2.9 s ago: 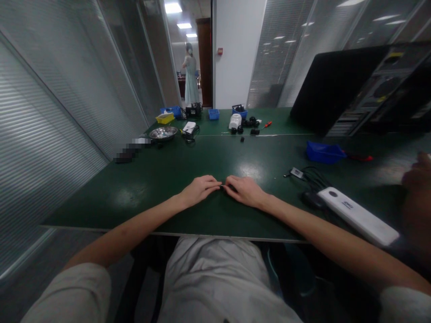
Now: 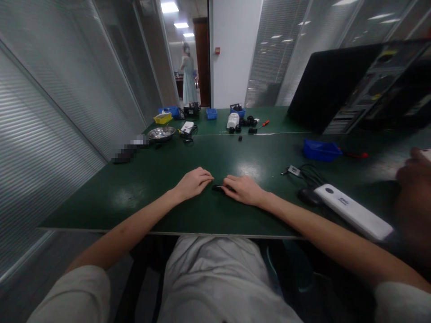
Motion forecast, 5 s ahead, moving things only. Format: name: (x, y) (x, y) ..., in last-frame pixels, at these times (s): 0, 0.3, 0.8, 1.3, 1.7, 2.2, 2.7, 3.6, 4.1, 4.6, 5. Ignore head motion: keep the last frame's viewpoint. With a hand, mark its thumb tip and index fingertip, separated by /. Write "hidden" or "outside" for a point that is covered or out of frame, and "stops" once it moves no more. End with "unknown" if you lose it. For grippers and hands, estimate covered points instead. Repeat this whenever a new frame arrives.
small black component: (217, 188) (215, 188) (212, 182) (131, 162) (126, 162) (124, 163) hidden hidden hidden hidden hidden
small black component: hidden hidden hidden hidden hidden hidden hidden hidden (147, 158) (216, 187) (217, 187)
left hand: (211, 181)/(216, 181) (218, 193)/(222, 188) (212, 185)/(217, 183) (133, 165)/(133, 162) (128, 165)/(127, 161) (125, 165)/(125, 162) (125, 165)/(123, 164) (126, 165)/(123, 165) (149, 160)/(149, 159) (220, 193)/(218, 191) (218, 192)/(220, 187)

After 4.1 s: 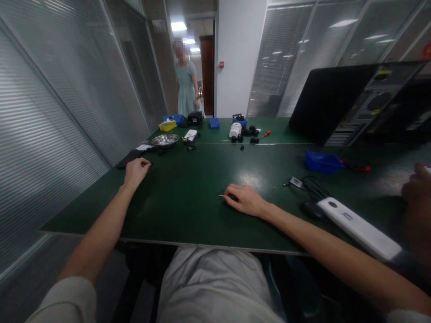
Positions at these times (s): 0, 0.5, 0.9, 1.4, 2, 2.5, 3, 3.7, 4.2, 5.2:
small black component: (150, 164) (218, 196) (218, 196) (219, 197) (220, 196) (218, 196) (217, 199) (213, 192) (143, 164) (125, 167)
left hand: (152, 166)/(152, 165) (221, 202)/(219, 199) (219, 201)/(221, 195) (220, 200)/(220, 197) (220, 199)/(221, 197) (217, 193)/(219, 195) (216, 190)/(220, 191) (213, 195)/(216, 191) (145, 167)/(146, 165) (126, 170)/(125, 167)

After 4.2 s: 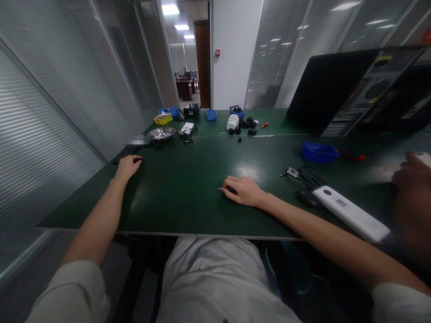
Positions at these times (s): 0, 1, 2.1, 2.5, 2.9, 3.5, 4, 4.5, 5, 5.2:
small black component: (139, 159) (121, 163) hidden hidden hidden hidden hidden hidden hidden hidden
left hand: (142, 162)/(142, 160) (121, 165)/(121, 162) (119, 165)/(123, 166) (119, 166)/(118, 168) (120, 166)/(119, 167) (213, 188)/(211, 187) (215, 192)/(216, 186) (216, 190)/(216, 188) (216, 191)/(217, 189) (220, 192)/(220, 191)

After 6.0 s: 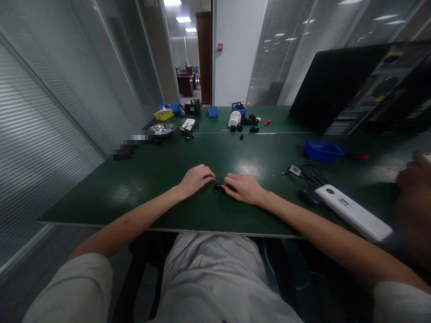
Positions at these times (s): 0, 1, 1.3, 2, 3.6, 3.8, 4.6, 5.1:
small black component: (218, 187) (208, 173) (146, 154) hidden hidden hidden hidden hidden
left hand: (214, 179)/(216, 181) (205, 175)/(211, 171) (150, 156)/(151, 153) unknown

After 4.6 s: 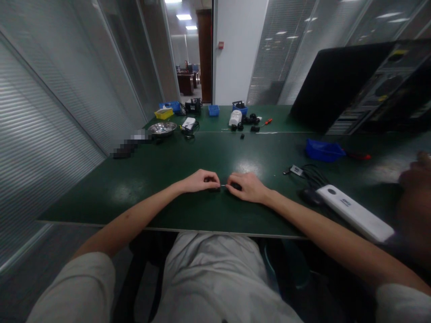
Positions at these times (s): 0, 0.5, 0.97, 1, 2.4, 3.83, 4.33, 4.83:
small black component: (218, 186) (217, 188) (217, 188) (217, 188) (220, 186) (217, 183) (218, 182) (170, 159)
left hand: (219, 186)/(219, 187) (219, 198)/(225, 187) (217, 193)/(215, 191) (217, 193)/(215, 190) (218, 179)/(221, 179) (214, 185)/(219, 185) (215, 183)/(223, 184) (172, 163)/(175, 160)

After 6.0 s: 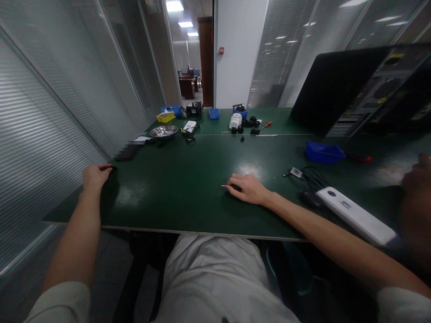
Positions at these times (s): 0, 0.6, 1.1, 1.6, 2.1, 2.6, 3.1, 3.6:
small black component: hidden hidden hidden hidden (198, 178) (216, 192) stops

